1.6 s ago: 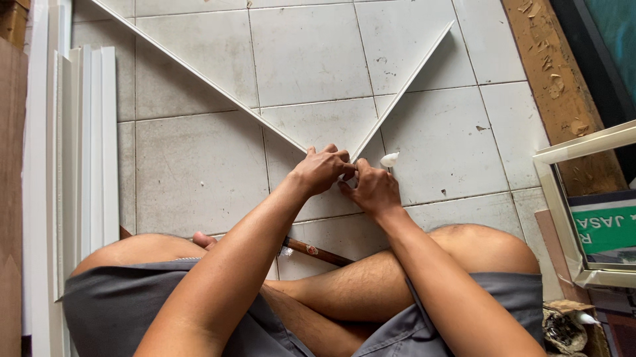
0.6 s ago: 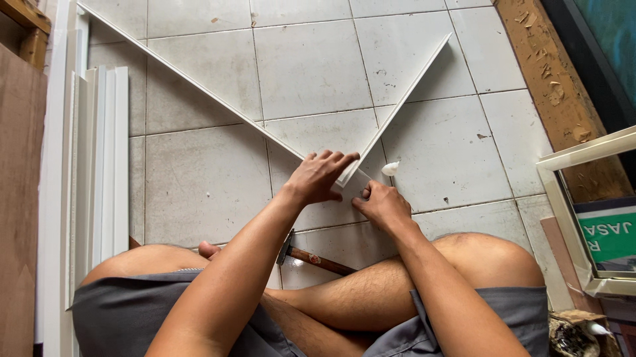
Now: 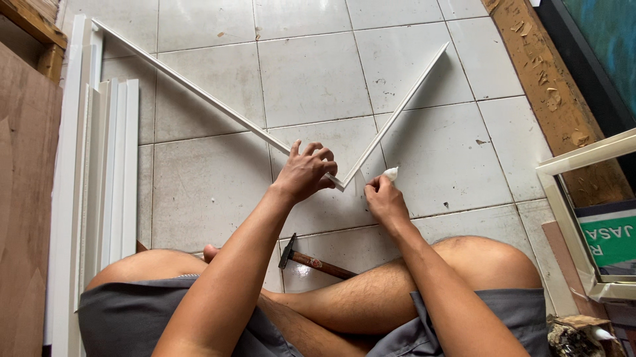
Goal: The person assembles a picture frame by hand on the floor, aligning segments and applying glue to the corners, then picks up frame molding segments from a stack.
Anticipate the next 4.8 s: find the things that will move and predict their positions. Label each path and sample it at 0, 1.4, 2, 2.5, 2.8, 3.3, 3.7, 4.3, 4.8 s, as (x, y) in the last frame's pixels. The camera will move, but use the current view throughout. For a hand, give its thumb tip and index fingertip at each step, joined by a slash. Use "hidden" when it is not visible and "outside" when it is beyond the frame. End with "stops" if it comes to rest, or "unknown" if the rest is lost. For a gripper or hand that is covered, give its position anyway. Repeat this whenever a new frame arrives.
white L-shaped frame molding: (342, 185) (317, 201) (306, 185) (311, 186) (312, 193) (305, 197) stops
small white glue bottle: (391, 174) (391, 174) (391, 174) (391, 174) (391, 174) (391, 174) (391, 174) (391, 174) (354, 173)
left hand: (333, 187)/(332, 177) (285, 157)/(271, 158) (283, 151)/(271, 127) (289, 149)/(279, 128) (294, 155)/(286, 133) (293, 160)/(292, 137) stops
right hand: (367, 188)/(367, 188) (338, 174)/(339, 174) (322, 197)/(328, 182) (318, 207)/(317, 197) (320, 216)/(313, 207) (333, 204)/(324, 188) (331, 204)/(319, 181) (411, 186)/(412, 160) (346, 181)/(347, 176)

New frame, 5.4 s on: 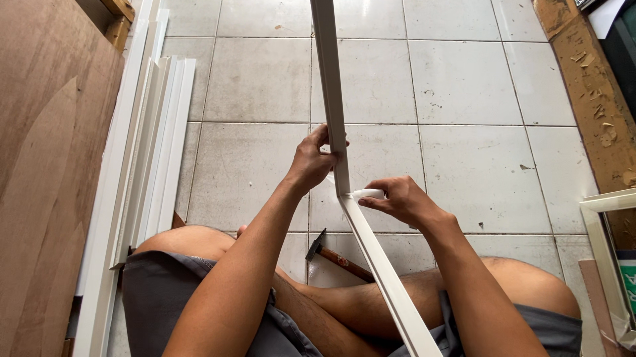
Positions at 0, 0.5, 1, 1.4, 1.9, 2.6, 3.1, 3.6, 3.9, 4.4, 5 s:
white L-shaped frame molding: (344, 195) (342, 196) (342, 196) (343, 194) (343, 193) (345, 193) (346, 187) (349, 185) (358, 199) (366, 202) (354, 191)
small white glue bottle: (370, 194) (365, 193) (363, 193) (367, 191) (381, 180) (424, 176) stops
left hand: (339, 157)/(344, 136) (340, 158)/(343, 138) (339, 157)/(343, 136) (339, 157)/(343, 135) (339, 155)/(342, 134) (340, 154)/(341, 132) (337, 150)/(337, 127) (334, 143)/(325, 124) (346, 148)/(330, 133) (353, 148)/(332, 141) (343, 150)/(326, 134)
right hand: (362, 203)/(363, 198) (358, 201)/(359, 195) (358, 199)/(360, 192) (363, 197)/(365, 193) (376, 185)/(377, 181) (415, 180)/(422, 170) (357, 234)/(373, 201) (385, 195)/(387, 185) (417, 171)/(405, 173) (419, 166)/(408, 171) (404, 173)/(395, 171)

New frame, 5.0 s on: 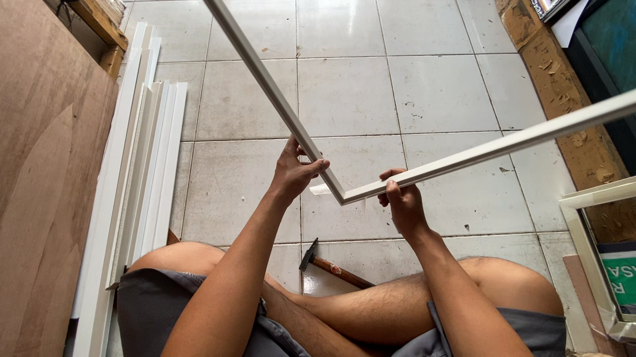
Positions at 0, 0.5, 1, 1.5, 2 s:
white L-shaped frame molding: (343, 199) (344, 194) (354, 204) (349, 214) (351, 210)
left hand: (330, 161)/(313, 147) (329, 158)/(315, 142) (331, 151)/(313, 148) (323, 170)/(306, 173) (322, 186)/(303, 170)
right hand: (388, 181)/(381, 179) (391, 180)/(383, 177) (394, 163)/(384, 170) (379, 174)/(376, 185) (359, 202)/(369, 185)

